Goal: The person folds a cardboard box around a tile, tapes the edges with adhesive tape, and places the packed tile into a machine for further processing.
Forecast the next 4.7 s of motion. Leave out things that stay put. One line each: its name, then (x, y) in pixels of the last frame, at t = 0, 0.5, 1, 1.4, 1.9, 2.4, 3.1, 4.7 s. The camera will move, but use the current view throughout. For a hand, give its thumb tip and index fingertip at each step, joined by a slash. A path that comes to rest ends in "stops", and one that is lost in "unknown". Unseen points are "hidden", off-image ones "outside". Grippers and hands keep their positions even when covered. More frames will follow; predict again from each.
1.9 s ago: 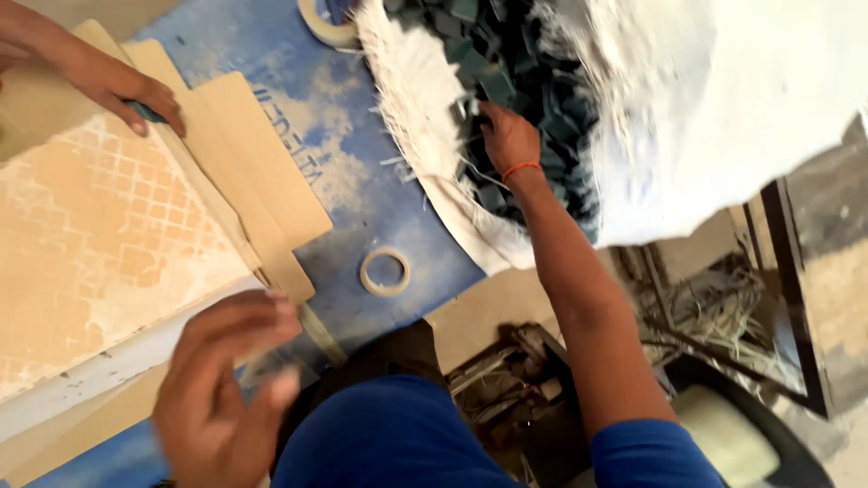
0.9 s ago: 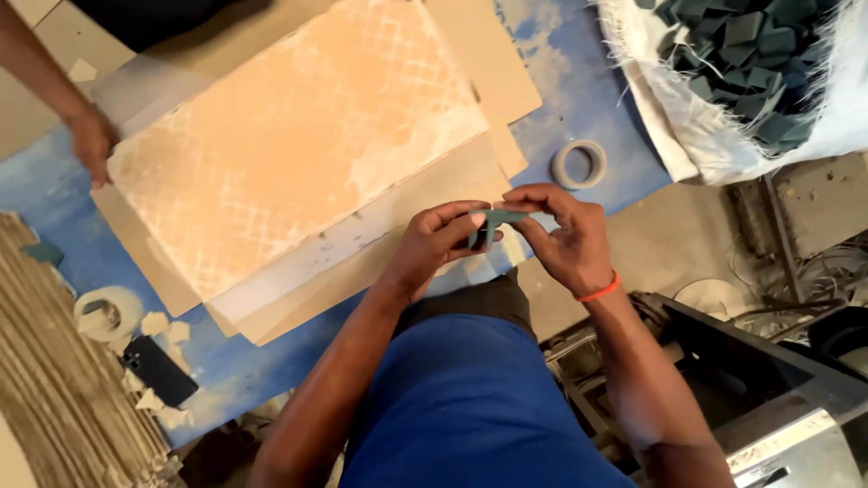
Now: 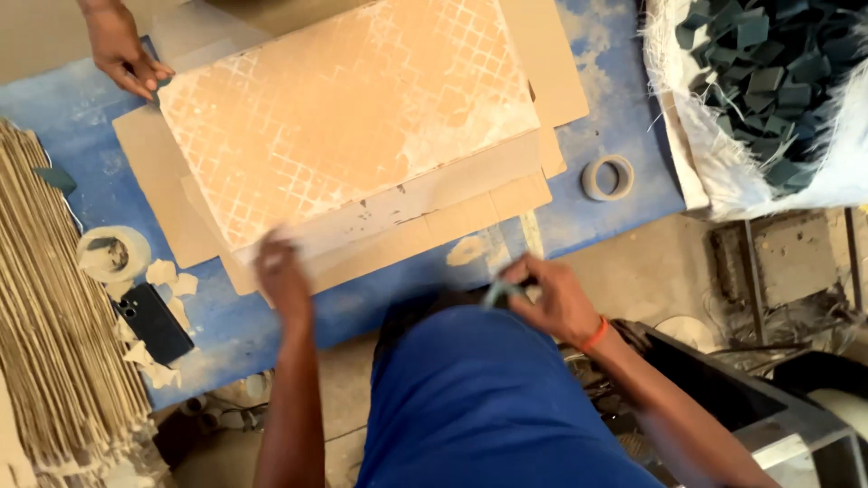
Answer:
yellow cardboard box: (400, 237) (400, 237) (408, 240) (400, 246) (414, 241) (424, 227) (401, 188) (555, 484)
beige patterned tile stack: (346, 115) (346, 115) (346, 115) (346, 115) (346, 115) (346, 115) (346, 115) (543, 401)
dark green corner protector: (275, 244) (242, 253) (238, 261) hidden hidden hidden hidden hidden
dark green corner protector: (502, 290) (532, 241) (531, 141) hidden hidden hidden hidden hidden
left hand: (294, 249)/(294, 243) (230, 253)/(232, 247) (230, 264)/(229, 261) (236, 257)/(229, 256) (257, 246)/(214, 245) (277, 216)/(224, 248) (270, 265)/(256, 241) (496, 259)/(494, 249)
right hand: (510, 289)/(508, 272) (538, 249)/(534, 244) (534, 142)/(533, 143) (533, 136)/(542, 135) (529, 175)/(517, 135) (537, 167)/(512, 155) (516, 150)/(518, 131) outside

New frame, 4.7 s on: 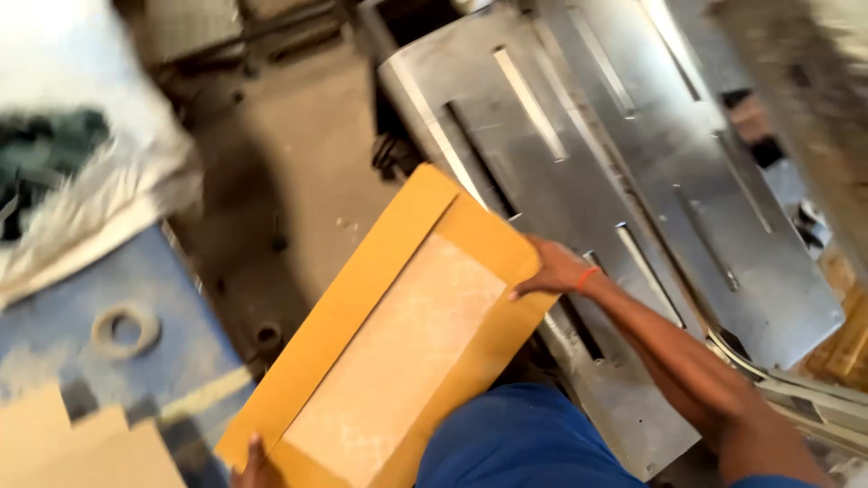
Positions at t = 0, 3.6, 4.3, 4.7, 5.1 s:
yellow cardboard box: (454, 373) (605, 277) (628, 249) (604, 224) (604, 224)
beige patterned tile stack: (393, 359) (566, 223) (606, 194) (577, 174) hidden
left hand: (264, 411)/(264, 400) (392, 274)/(391, 267) (469, 255)/(443, 250) (311, 351)/(308, 350) (167, 352)/(173, 347)
right hand: (513, 299)/(516, 244) (795, 137)/outside (741, 147)/(779, 117) (462, 219)/(466, 197) (160, 203)/(156, 186)

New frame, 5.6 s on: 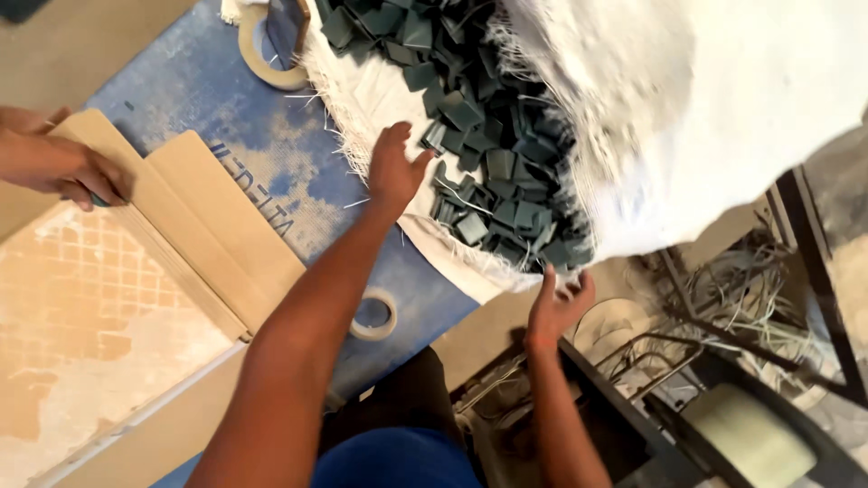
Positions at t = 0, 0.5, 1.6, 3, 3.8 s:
yellow cardboard box: (210, 237) (210, 237) (210, 237) (214, 386) (198, 411)
dark green corner protector: hidden (363, 251) (134, 475) (24, 473) hidden
dark green corner protector: hidden (383, 239) outside (276, 299) hidden
left hand: (431, 155)/(409, 131) (367, 256)/(366, 238) (105, 477)/(124, 457) (15, 479)/(12, 477) (1, 473)/outside
right hand: (548, 269)/(581, 267) (382, 254)/(383, 226) outside (274, 299)/(298, 284) (271, 328)/(241, 331)

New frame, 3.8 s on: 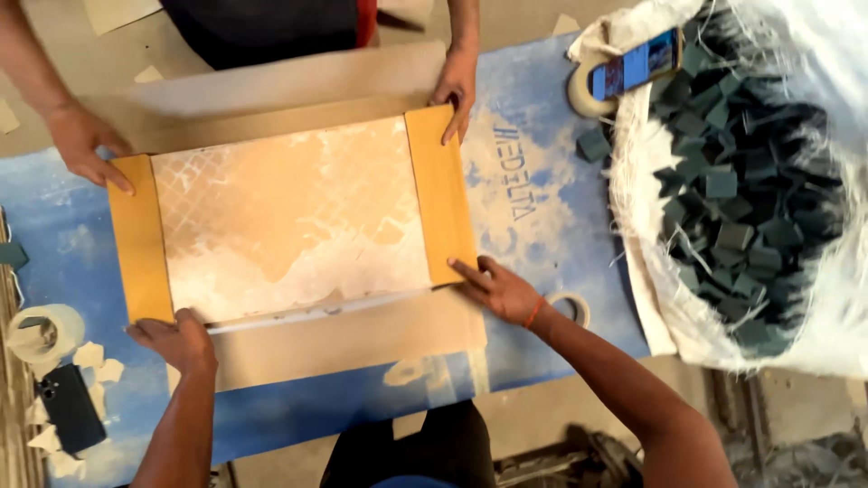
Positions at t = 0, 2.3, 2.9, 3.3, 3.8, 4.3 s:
yellow cardboard box: (346, 346) outside outside outside outside outside
beige patterned tile stack: (292, 217) outside outside outside outside outside
left hand: (183, 313)/(141, 313) (426, 386)/(413, 375) outside outside outside outside
right hand: (477, 294)/(457, 284) outside outside outside outside outside

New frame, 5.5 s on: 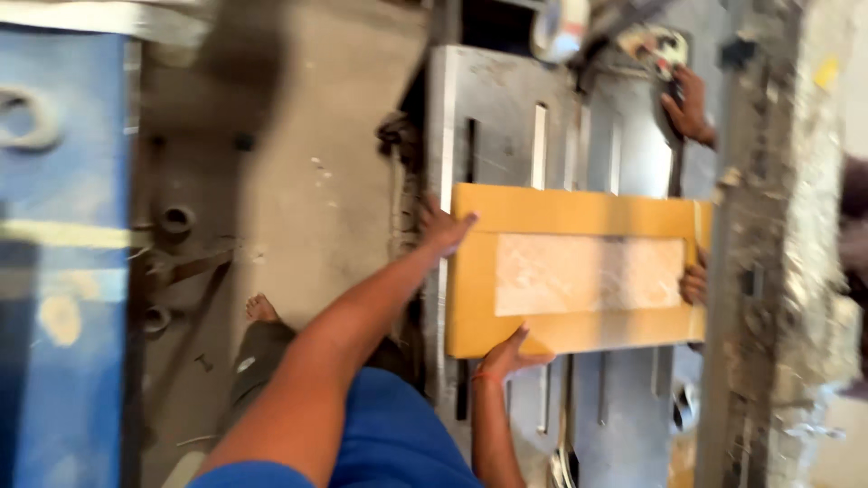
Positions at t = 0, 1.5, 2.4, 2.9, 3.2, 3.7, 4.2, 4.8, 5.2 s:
dark green corner protector: hidden hidden outside (23, 353) (7, 207) outside (8, 218) (28, 211) outside
left hand: (478, 215)/(424, 193) outside outside outside/(6, 482) outside outside outside outside outside
right hand: (527, 323)/(555, 352) outside outside (23, 351)/(22, 350) outside/(14, 192) outside outside/(16, 207) (7, 204)/(34, 201) outside

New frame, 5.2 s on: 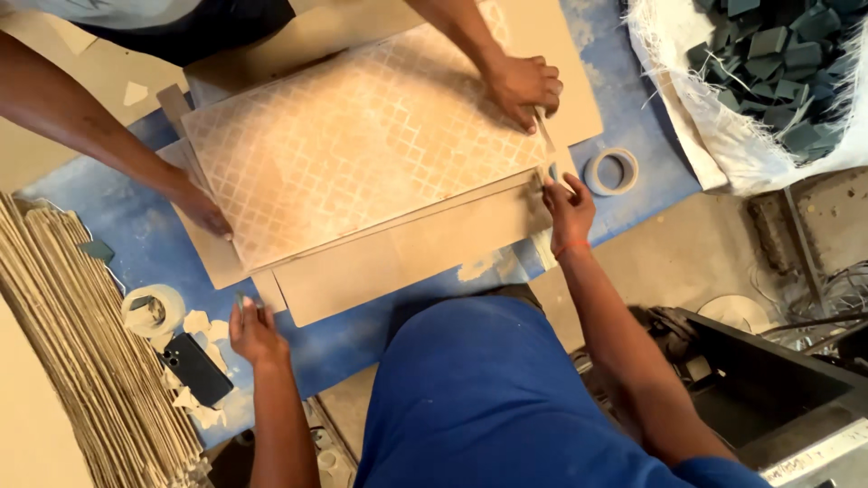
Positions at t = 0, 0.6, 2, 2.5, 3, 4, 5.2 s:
yellow cardboard box: (414, 247) (414, 247) (414, 247) (414, 247) (418, 249) (427, 239) (405, 198)
beige patterned tile stack: (366, 142) (366, 142) (366, 142) (366, 142) (366, 142) (366, 142) (381, 115)
dark green corner protector: (245, 302) (261, 272) (268, 269) (271, 270) (265, 265) hidden hidden
dark green corner protector: (551, 175) (548, 163) (547, 149) (552, 150) (555, 145) hidden hidden
left hand: (247, 302)/(238, 301) (255, 268)/(256, 263) (260, 274)/(263, 267) (264, 275)/(268, 271) (265, 268)/(259, 266) (315, 205)/(262, 238) (213, 148)/(229, 155)
right hand: (554, 182)/(560, 176) (552, 163)/(548, 161) (558, 152)/(555, 148) (565, 153)/(555, 154) (558, 147)/(582, 147) (575, 183)/(534, 161) (509, 148)/(527, 121)

